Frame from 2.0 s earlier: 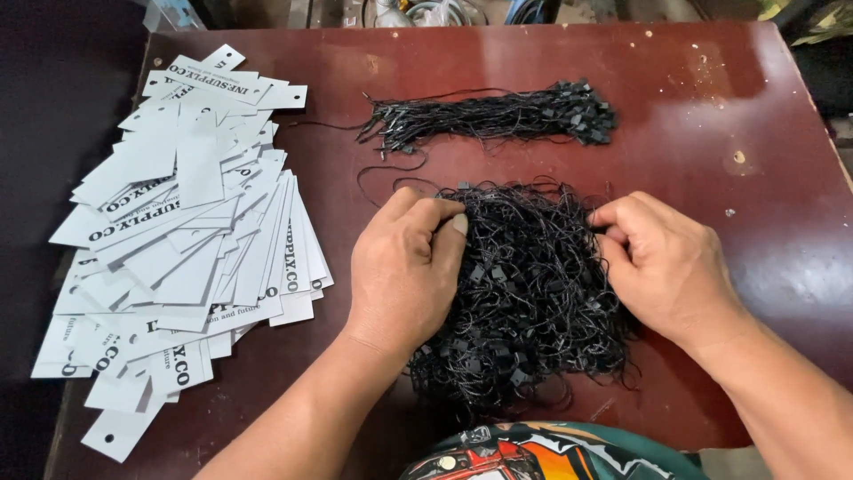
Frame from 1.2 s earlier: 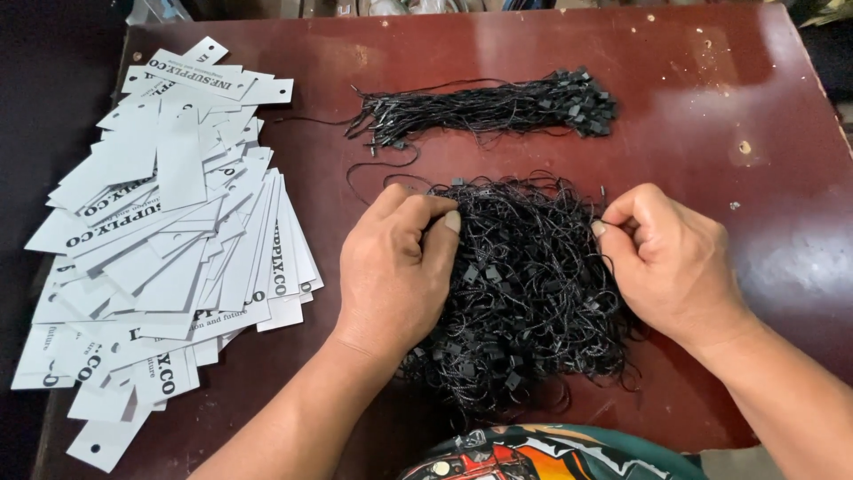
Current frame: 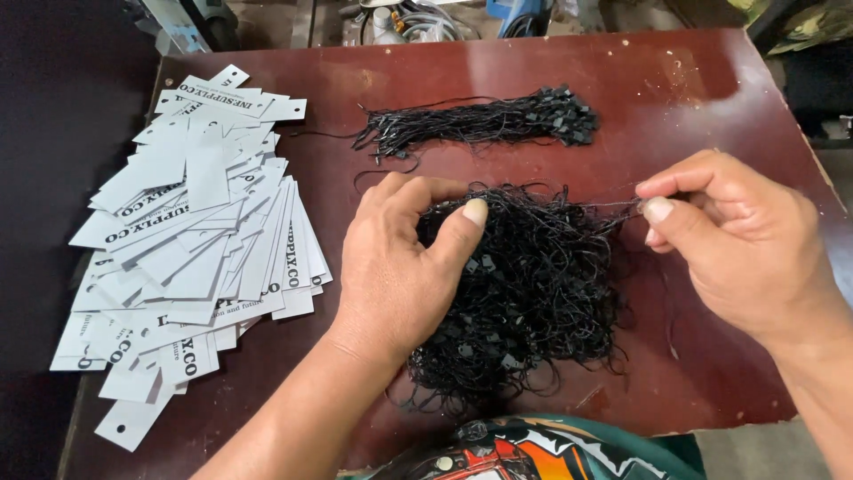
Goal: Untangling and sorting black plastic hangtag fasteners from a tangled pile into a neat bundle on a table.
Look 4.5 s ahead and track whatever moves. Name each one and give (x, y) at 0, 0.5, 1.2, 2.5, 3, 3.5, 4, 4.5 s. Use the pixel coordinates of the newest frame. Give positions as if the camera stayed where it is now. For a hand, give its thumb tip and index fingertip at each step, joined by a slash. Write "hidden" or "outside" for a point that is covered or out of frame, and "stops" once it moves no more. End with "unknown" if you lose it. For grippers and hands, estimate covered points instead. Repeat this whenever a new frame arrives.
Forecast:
black hangtag string fastener: (616, 205) (593, 234) (598, 245) (637, 178) (595, 154) (566, 74) (490, 84) (479, 99)
left hand: (475, 210)/(467, 199) (582, 268)/(590, 225) (584, 246)/(577, 240) (549, 227)/(548, 239) (605, 233)/(592, 216) (435, 137)/(444, 151) (379, 95)/(385, 111) (383, 102)/(370, 107)
right hand: (651, 205)/(650, 190) (609, 205)/(602, 209) (619, 259)/(615, 230) unknown

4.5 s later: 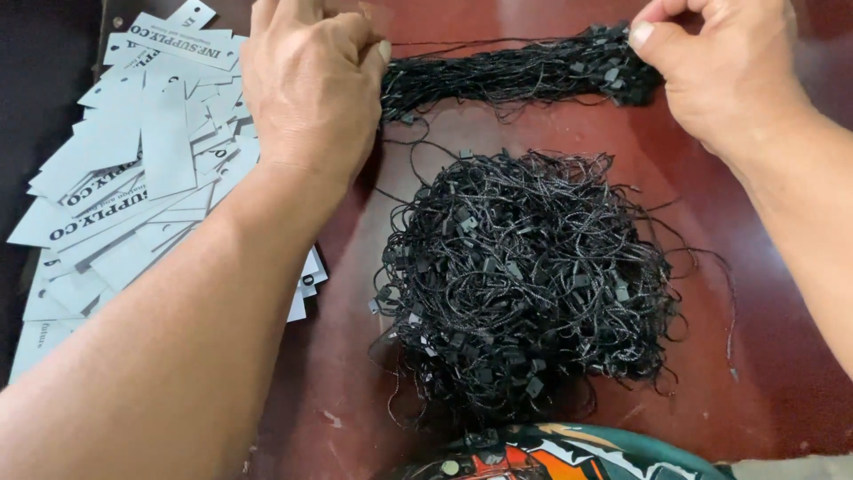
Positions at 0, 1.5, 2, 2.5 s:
black hangtag string fastener: hidden (642, 241) (676, 213) (756, 162)
left hand: (384, 45)/(368, 52) (516, 235)/(528, 215) (662, 249)/(639, 239) (546, 214)/(529, 248)
right hand: (641, 35)/(637, 35) (655, 230)/(660, 229) (691, 161)/(676, 155) (796, 135)/(815, 103)

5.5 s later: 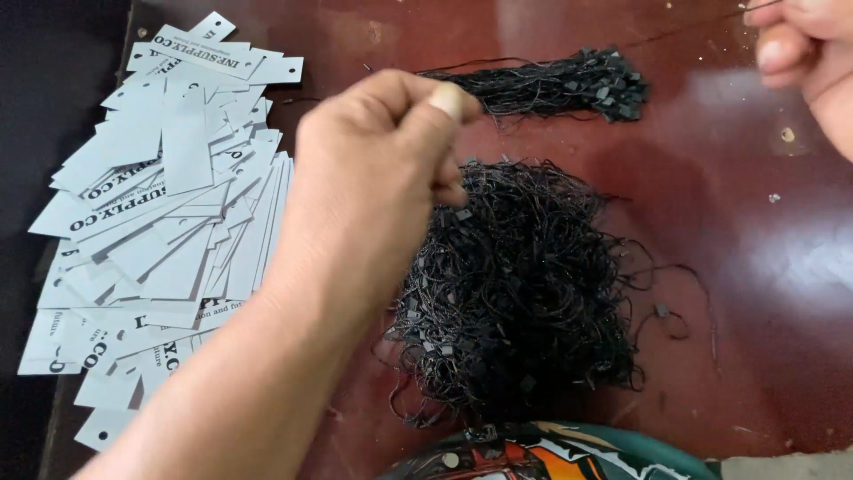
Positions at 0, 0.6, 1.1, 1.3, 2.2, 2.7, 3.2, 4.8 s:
black hangtag string fastener: (626, 47) (520, 56) (515, 63) (511, 67) hidden hidden hidden hidden
left hand: (463, 94)/(483, 120) (382, 68)/(393, 84) (383, 72)/(386, 77) (381, 74)/(386, 82) (352, 70)/(368, 59) (474, 181)/(487, 150) (505, 254)/(514, 233) (719, 201)/(697, 137)
right hand: (794, 18)/(778, 4) (649, 41)/(658, 42) (636, 46)/(674, 41) (632, 50)/(666, 46) (677, 46)/(688, 44) (657, 212)/(643, 200) (658, 318)/(670, 318) unknown

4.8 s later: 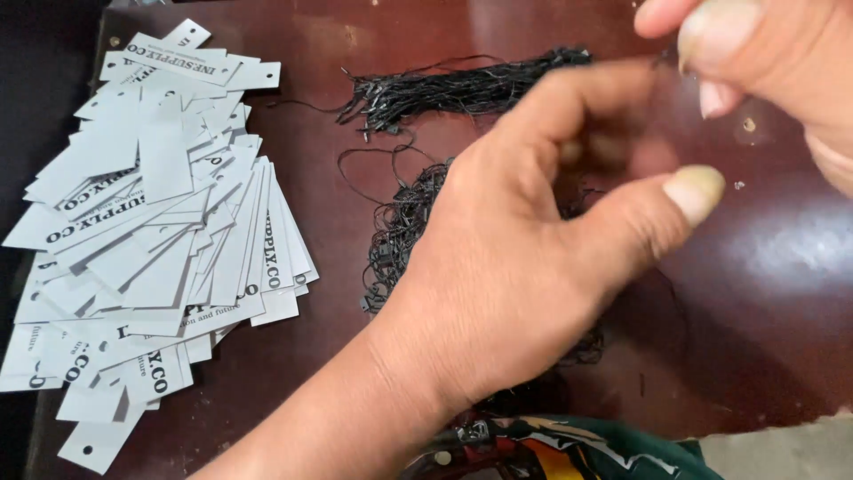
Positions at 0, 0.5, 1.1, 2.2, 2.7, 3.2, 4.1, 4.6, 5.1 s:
black hangtag string fastener: hidden (513, 189) (619, 157) (466, 220) (472, 148) (497, 74) stops
left hand: (671, 192)/(651, 133) (443, 206)/(453, 229) (353, 193)/(389, 207) (336, 232)/(325, 267) (349, 161)/(337, 190) (370, 79)/(367, 90) (381, 92)/(375, 104) (380, 93)/(378, 105) (376, 97)/(375, 107)

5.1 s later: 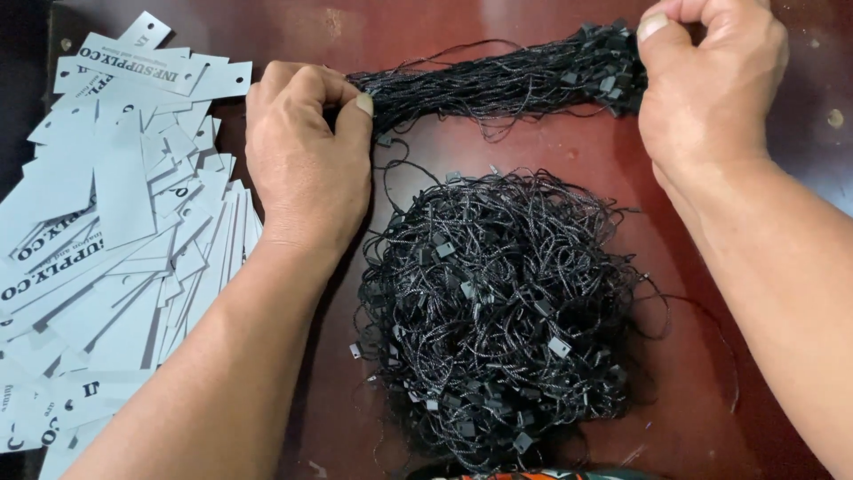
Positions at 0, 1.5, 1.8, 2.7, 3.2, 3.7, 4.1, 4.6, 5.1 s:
black hangtag string fastener: hidden hidden hidden hidden (457, 369) (450, 298) (492, 299) (526, 341) (660, 302)
left hand: (357, 102)/(356, 115) (305, 85)/(303, 59) (439, 239)/(444, 216) (465, 432)/(419, 409) (453, 378)/(436, 379) (433, 313)/(433, 301) (476, 308)/(486, 251) (493, 348)/(482, 346) (435, 322)/(430, 335)
right hand: (658, 27)/(642, 35) (743, 14)/(756, 2) (590, 220)/(587, 220) (590, 228)/(579, 228) (594, 228)/(582, 228) (694, 176)/(675, 148) (486, 339)/(496, 310) (571, 341)/(548, 315) outside

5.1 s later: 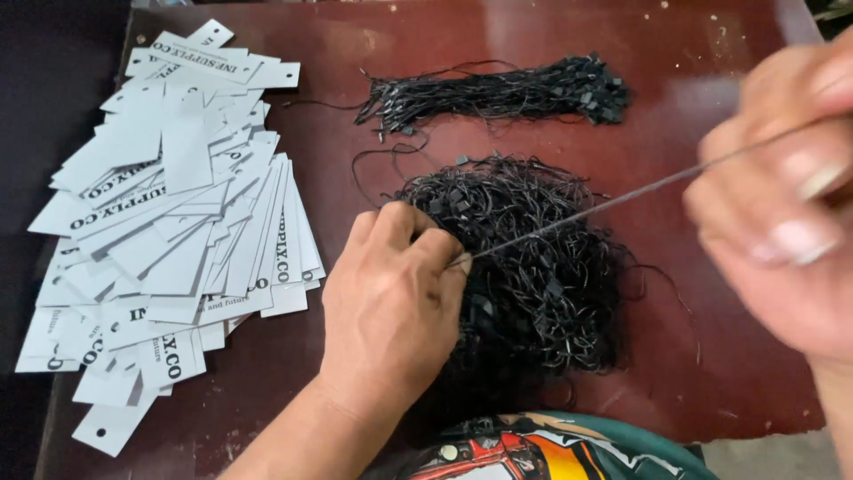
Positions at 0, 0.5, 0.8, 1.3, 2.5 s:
black hangtag string fastener: (626, 197) (525, 222) (538, 213) (511, 231) (498, 65)
left hand: (450, 252)/(444, 266) (501, 244)/(455, 243) (486, 285)/(496, 285) (517, 279)/(515, 244) (383, 67)/(361, 93)
right hand: (771, 121)/(761, 119) (543, 201)/(533, 213) (594, 146)/(587, 144) (524, 191)/(521, 184) (614, 61)/(677, 70)

